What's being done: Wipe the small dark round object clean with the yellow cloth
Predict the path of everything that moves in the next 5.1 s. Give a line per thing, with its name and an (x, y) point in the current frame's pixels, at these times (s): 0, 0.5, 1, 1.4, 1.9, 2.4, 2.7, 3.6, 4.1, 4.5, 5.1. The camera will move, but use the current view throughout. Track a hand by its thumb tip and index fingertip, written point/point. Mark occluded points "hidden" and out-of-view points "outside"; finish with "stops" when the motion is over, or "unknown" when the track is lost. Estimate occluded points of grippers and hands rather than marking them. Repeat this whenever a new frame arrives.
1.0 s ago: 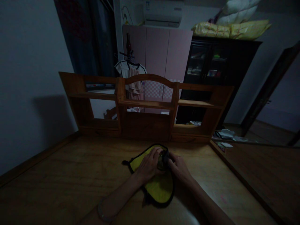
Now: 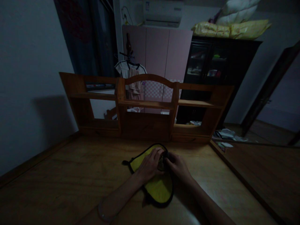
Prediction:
small round glass dish: (161, 162) (164, 162) (165, 163) (165, 163) (164, 162) (163, 161) (163, 160) (165, 161) (164, 161) (165, 160) (167, 161)
yellow cloth with black trim: (156, 178) (156, 175) (157, 175) (158, 174) (158, 175) (157, 173) (157, 174) (156, 176) (157, 174) (159, 173) (159, 173)
left hand: (164, 171)/(165, 151) (161, 163)/(169, 155) (160, 164)/(170, 155) (161, 168)/(170, 153) (160, 169)/(168, 152) (165, 169)/(166, 151) (166, 168)/(166, 150) (160, 164)/(168, 154) (165, 167)/(168, 150) (167, 166)/(167, 150) (164, 164)/(168, 152)
right hand: (167, 158)/(164, 157) (166, 157)/(163, 154) (169, 158)/(166, 154) (170, 158)/(166, 154) (170, 158)/(167, 155) (168, 158)/(165, 151) (167, 156)/(164, 150) (168, 157)/(165, 150) (171, 157)/(168, 151) (173, 157)/(169, 147) (173, 158)/(169, 147)

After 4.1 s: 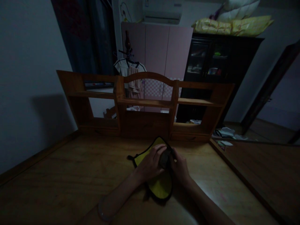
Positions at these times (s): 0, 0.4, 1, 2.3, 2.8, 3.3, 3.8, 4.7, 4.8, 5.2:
left hand: (164, 166)/(167, 149) (166, 165)/(167, 149) (163, 162)/(168, 151) (159, 163)/(169, 154) (162, 161)/(169, 155) (162, 162)/(170, 154) (161, 163)/(169, 154) (164, 168)/(168, 152) (163, 168)/(168, 153) (162, 167)/(169, 155)

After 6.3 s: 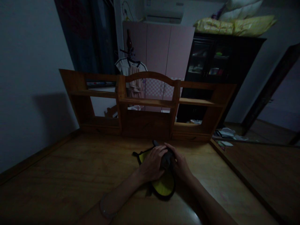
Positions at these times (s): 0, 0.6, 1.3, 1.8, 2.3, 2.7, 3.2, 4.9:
small round glass dish: (166, 161) (165, 158) (163, 161) (164, 160) (165, 158) (165, 160) (163, 156) (162, 156)
left hand: (164, 167)/(168, 151) (160, 160)/(168, 149) (165, 172)/(167, 152) (164, 167)/(167, 151) (164, 164)/(167, 147) (163, 169)/(169, 150) (164, 162)/(162, 145) (165, 164)/(162, 146)
right hand: (171, 157)/(167, 145) (172, 156)/(168, 145) (171, 159)/(166, 150) (171, 154)/(165, 149) (169, 156)/(165, 151) (171, 156)/(169, 154) (167, 155)/(163, 151) unknown

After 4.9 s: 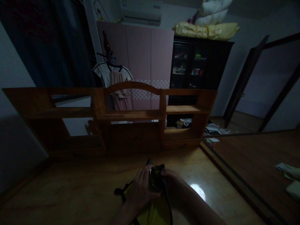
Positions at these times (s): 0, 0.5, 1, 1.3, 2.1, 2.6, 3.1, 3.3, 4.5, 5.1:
small round glass dish: (154, 179) (151, 175) (152, 174) (154, 175) (155, 177) (154, 178) (150, 175) (149, 174) (153, 177) (156, 178)
yellow cloth with black trim: hidden hidden (152, 202) (152, 201) (155, 191) (154, 197) (155, 205) stops
left hand: (159, 188)/(154, 167) (157, 183)/(149, 163) (158, 184)/(150, 162) (159, 186)/(151, 163) (156, 186)/(154, 164) (157, 186)/(152, 166) (155, 184)/(148, 164) (155, 183)/(146, 163) (153, 186)/(151, 165) (154, 184)/(155, 167)

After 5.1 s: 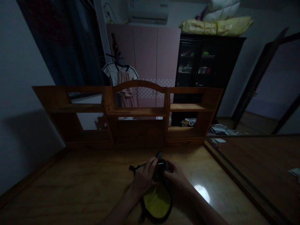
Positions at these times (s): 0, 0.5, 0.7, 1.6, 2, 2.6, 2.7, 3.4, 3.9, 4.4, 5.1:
left hand: (157, 176)/(158, 160) (157, 175)/(165, 166) (157, 176)/(164, 166) (161, 176)/(160, 160) (161, 178)/(159, 160) (159, 175)/(155, 156) (159, 175)/(155, 157) (159, 180)/(159, 160) (158, 185)/(162, 162) (159, 183)/(164, 165) (160, 179)/(163, 166)
right hand: (162, 173)/(160, 162) (166, 171)/(162, 165) (167, 171)/(164, 170) (166, 170)/(162, 163) (167, 168)/(164, 166) (167, 167)/(164, 164) (167, 166)/(164, 164) (165, 169)/(162, 162) (165, 171)/(162, 162) (165, 171)/(161, 167) (163, 173)/(159, 168)

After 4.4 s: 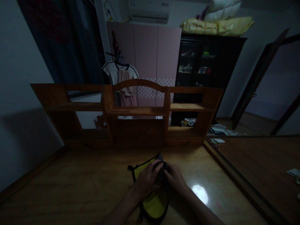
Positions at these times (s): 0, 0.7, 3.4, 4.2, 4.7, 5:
small round glass dish: (160, 174) (160, 173) (156, 170) (158, 172) stops
left hand: (158, 183)/(163, 164) (160, 178)/(162, 166) (162, 178)/(153, 158) (161, 183)/(157, 162) stops
right hand: (164, 170)/(160, 166) (162, 173)/(158, 167) (169, 159)/(163, 156) (163, 166)/(160, 160) (162, 167)/(163, 157) (164, 165)/(162, 156)

